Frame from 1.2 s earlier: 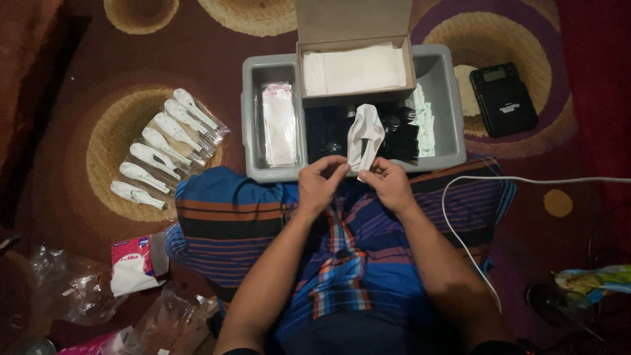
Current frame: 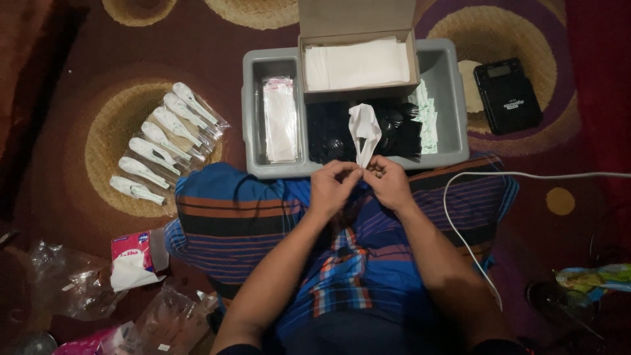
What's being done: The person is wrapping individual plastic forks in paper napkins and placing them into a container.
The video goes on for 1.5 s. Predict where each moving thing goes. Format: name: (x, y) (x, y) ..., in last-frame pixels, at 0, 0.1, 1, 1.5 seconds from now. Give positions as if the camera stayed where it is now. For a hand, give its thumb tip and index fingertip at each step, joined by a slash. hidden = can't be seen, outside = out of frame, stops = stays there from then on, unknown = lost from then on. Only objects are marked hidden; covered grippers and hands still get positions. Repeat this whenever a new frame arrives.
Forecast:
right hand: (357, 171)/(363, 172) (357, 171)/(363, 175) (353, 187)/(360, 178) (367, 173)/(365, 164)

